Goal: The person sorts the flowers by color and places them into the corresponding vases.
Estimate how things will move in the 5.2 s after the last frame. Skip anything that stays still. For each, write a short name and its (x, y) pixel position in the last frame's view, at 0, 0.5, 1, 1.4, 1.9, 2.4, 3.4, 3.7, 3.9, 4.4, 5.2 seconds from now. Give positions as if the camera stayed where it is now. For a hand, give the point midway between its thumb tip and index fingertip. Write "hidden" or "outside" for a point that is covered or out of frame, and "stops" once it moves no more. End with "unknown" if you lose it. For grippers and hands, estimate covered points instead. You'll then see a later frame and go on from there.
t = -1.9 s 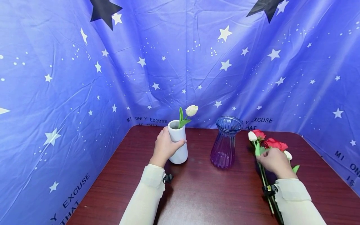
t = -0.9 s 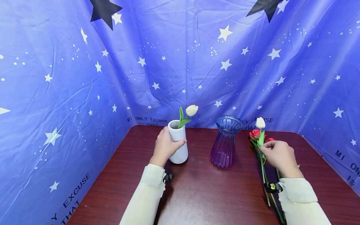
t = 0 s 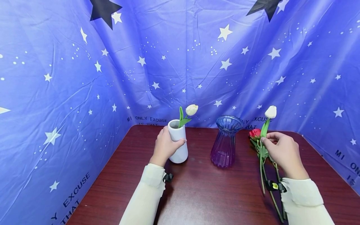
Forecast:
white tulip: (263, 136) (263, 132) (261, 130) (258, 129) (252, 124) (248, 121) (231, 115) (224, 113) (220, 112) (213, 110) (208, 105)
right hand: (269, 138) (269, 134) (267, 133) (264, 132) (257, 127) (252, 124) (236, 117) (229, 116) (226, 116) (218, 113) (212, 109)

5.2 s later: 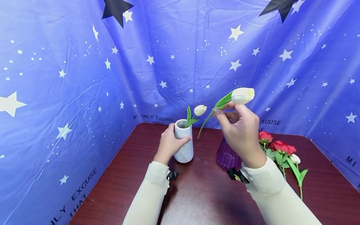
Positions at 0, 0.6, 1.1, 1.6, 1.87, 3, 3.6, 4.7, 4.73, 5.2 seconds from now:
white tulip: (218, 106) (216, 104) (213, 103) (207, 105) (204, 107) (203, 104) (200, 106) (196, 111) (196, 111) (193, 113)
right hand: (222, 110) (221, 107) (217, 107) (210, 108) (209, 110) (207, 107) (204, 109) (201, 113) (201, 114) (199, 116)

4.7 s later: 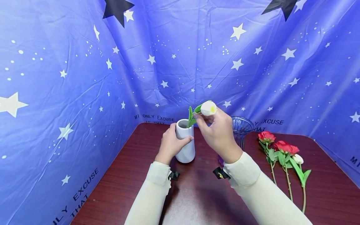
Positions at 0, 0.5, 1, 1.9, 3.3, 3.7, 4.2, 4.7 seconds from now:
white tulip: (197, 111) (195, 113) (193, 116) (193, 119) (192, 122) stops
right hand: (202, 113) (200, 116) (199, 118) (199, 122) (198, 124) stops

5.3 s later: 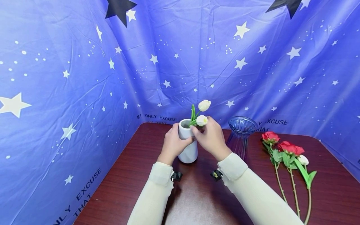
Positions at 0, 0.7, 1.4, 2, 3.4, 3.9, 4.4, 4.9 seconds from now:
right hand: (200, 128) (201, 124) (203, 122) (207, 123) (222, 137) (237, 143) (252, 140) (278, 135)

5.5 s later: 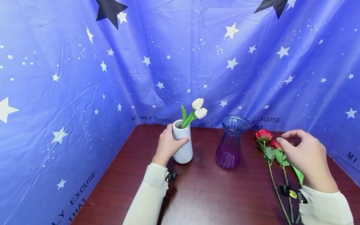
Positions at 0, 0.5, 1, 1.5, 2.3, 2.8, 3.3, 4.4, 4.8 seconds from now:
white tulip: (300, 179) (300, 179) (300, 179) (300, 179) (300, 179) (300, 179) (301, 178) (305, 176) (308, 172)
right hand: (286, 138) (289, 151) (305, 159) (314, 166) (317, 175) (317, 179) (312, 181) (313, 181) (317, 175)

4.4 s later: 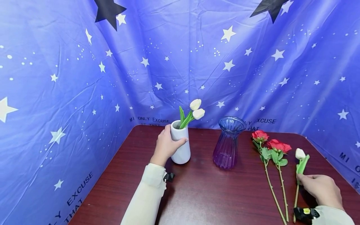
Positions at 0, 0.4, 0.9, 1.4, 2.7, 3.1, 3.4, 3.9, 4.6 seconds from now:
white tulip: (299, 174) (301, 170) (301, 167) (300, 165) (293, 156) (292, 150) (292, 147) (290, 141) (284, 133)
right hand: (307, 180) (311, 174) (310, 171) (309, 168) (300, 155) (299, 151) (298, 148) (296, 143) (290, 135)

